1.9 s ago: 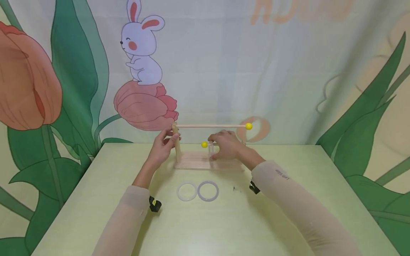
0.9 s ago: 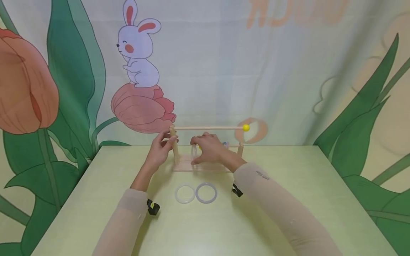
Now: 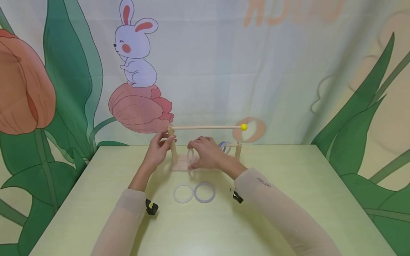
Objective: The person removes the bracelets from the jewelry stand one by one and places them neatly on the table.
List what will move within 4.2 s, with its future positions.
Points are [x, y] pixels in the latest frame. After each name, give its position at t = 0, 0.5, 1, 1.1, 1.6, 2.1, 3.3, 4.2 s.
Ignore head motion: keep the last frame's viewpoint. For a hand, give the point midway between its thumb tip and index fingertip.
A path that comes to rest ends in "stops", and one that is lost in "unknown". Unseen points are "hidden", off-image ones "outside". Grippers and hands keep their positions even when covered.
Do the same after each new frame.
pale pink bracelet: [191, 159] [194, 164] [205, 172] [209, 174] [223, 178] [226, 184] [226, 190] [224, 190]
right hand: [190, 157] [193, 161] [203, 169] [207, 170] [220, 172] [223, 178] [224, 185] [224, 186]

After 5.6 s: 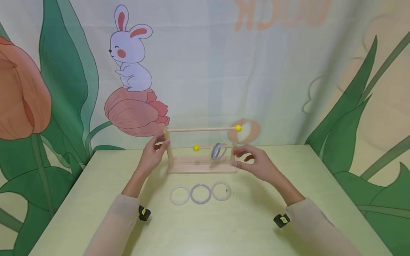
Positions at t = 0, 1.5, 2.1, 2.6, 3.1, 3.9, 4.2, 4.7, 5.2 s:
yellow bracelet: [212, 151] [212, 151] [212, 153] [212, 153] [212, 152] [212, 152] [212, 152] [205, 146] [196, 147]
left hand: [171, 136] [213, 148] [213, 150] [213, 150] [213, 149] [213, 149] [213, 149] [206, 144] [199, 145]
right hand: [231, 156] [232, 141] stops

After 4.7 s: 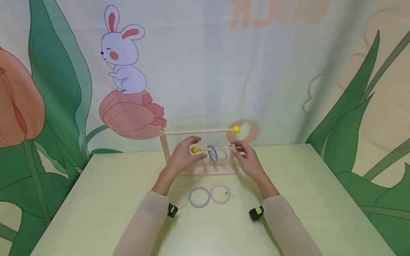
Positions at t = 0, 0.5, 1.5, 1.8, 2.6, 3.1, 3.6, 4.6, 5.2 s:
yellow bracelet: [202, 148] [194, 149] [181, 183] [180, 199] [182, 216] [179, 217] [177, 218] stops
left hand: [204, 145] [196, 147] [186, 177] [185, 189] [186, 207] [181, 207] [179, 210] [178, 211] [181, 209]

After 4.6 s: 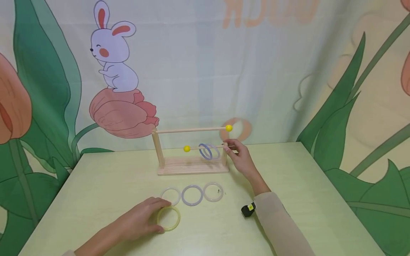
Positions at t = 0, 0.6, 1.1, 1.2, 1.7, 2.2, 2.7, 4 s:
left hand: [171, 210] [173, 207] [189, 183] [192, 176] [200, 152] [204, 146] [209, 144] [210, 147]

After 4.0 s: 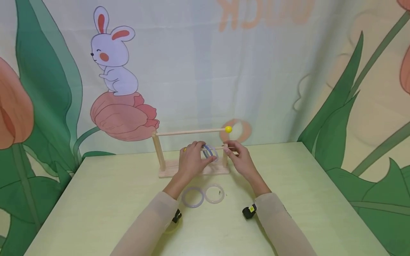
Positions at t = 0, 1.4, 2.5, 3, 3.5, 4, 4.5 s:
blue bracelet: [208, 152] [189, 155] [189, 179] [191, 195] [194, 209] [197, 217] [196, 219]
left hand: [210, 148] [192, 152] [190, 175] [193, 189] [195, 203] [197, 210] [195, 211]

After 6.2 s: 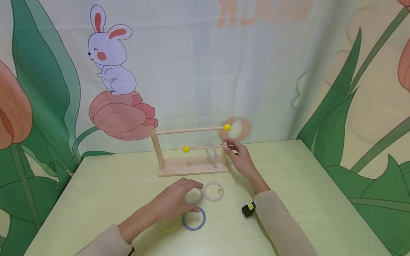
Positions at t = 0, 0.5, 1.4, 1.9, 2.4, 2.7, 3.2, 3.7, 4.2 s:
pale lavender bracelet: [211, 151] [211, 151] [211, 151] [212, 151] [213, 151] [212, 150] [206, 147] [196, 149] [188, 150]
left hand: [202, 192] [215, 167] [214, 147] [215, 147] [216, 149] [214, 148] [210, 145] [199, 146] [191, 148]

